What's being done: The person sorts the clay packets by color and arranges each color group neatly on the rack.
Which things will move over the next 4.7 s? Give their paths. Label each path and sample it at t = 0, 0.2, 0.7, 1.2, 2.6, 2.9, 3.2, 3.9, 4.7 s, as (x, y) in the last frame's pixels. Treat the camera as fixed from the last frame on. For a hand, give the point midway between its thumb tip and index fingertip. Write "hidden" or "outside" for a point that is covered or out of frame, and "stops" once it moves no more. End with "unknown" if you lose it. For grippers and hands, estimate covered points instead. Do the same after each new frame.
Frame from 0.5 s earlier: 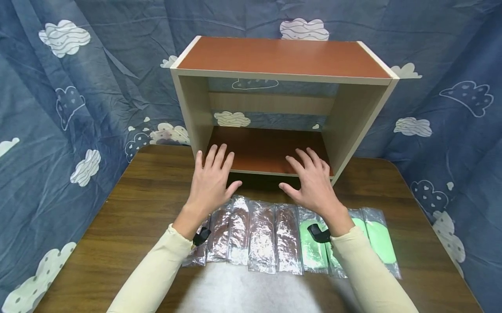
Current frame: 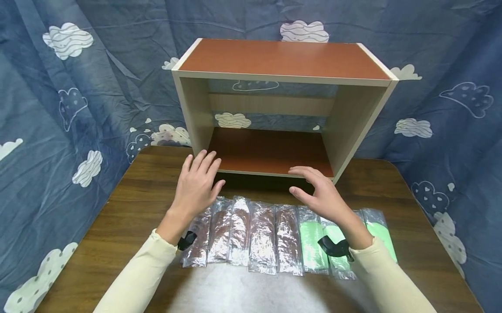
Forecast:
green clay packet: (380, 238) (380, 238) (380, 238) (380, 238) (380, 238) (380, 238) (383, 242) (379, 237) (385, 229)
left hand: (229, 169) (225, 171) (210, 160) (193, 135) (202, 124) stops
right hand: (296, 181) (298, 184) (311, 188) (331, 188) (377, 199) (394, 213) (393, 230) (387, 230) (396, 223)

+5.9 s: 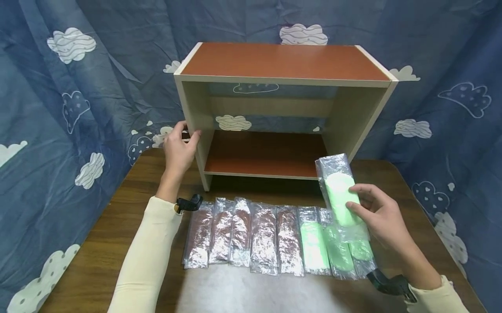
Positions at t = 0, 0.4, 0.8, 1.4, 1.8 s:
green clay packet: (342, 197) (302, 185) (272, 169) (224, 121) (203, 65)
right hand: (354, 197) (316, 185) (288, 170) (243, 121) (219, 69)

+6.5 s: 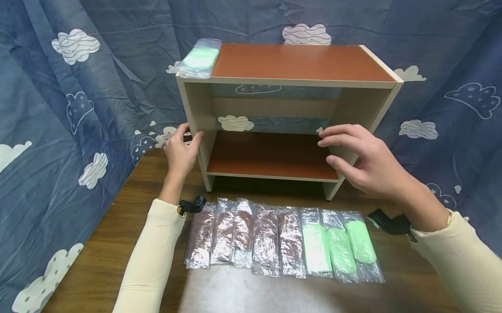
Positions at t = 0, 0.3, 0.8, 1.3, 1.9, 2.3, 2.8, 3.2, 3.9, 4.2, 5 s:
green clay packet: (362, 243) (362, 243) (362, 243) (362, 243) (360, 244) (360, 244) (361, 242) (361, 244) (366, 233) (365, 220) (323, 200)
right hand: (329, 154) (353, 184) (372, 209) (375, 226) (368, 229) (367, 230) (370, 227) (367, 232) (371, 224) (372, 211) (333, 198)

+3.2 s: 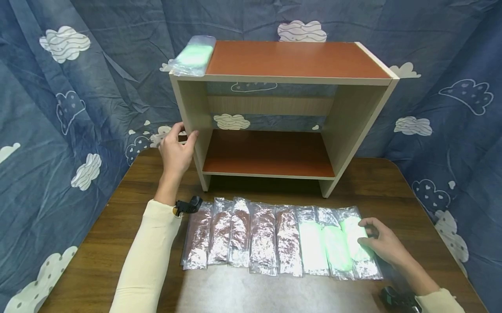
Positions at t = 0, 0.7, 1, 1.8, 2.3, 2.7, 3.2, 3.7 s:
green clay packet: (358, 241) (363, 231) (362, 218) (320, 199) (279, 179) (252, 175) (240, 138) (240, 54)
right hand: (364, 229) (368, 221) (369, 208) (330, 196) (295, 176) (270, 170) (258, 129) (255, 46)

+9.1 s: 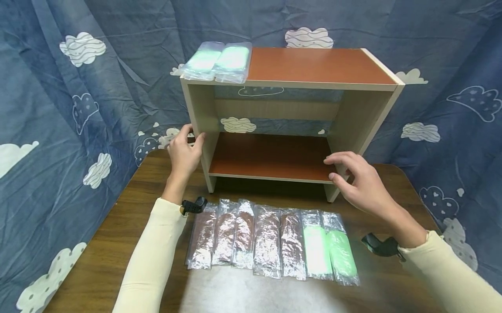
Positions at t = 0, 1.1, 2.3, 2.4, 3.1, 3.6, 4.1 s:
green clay packet: (340, 250) (340, 250) (346, 236) (346, 237) (347, 239) (341, 228) (324, 199)
right hand: (334, 169) (348, 232) (360, 227) (361, 226) (355, 233) (350, 223) (335, 200)

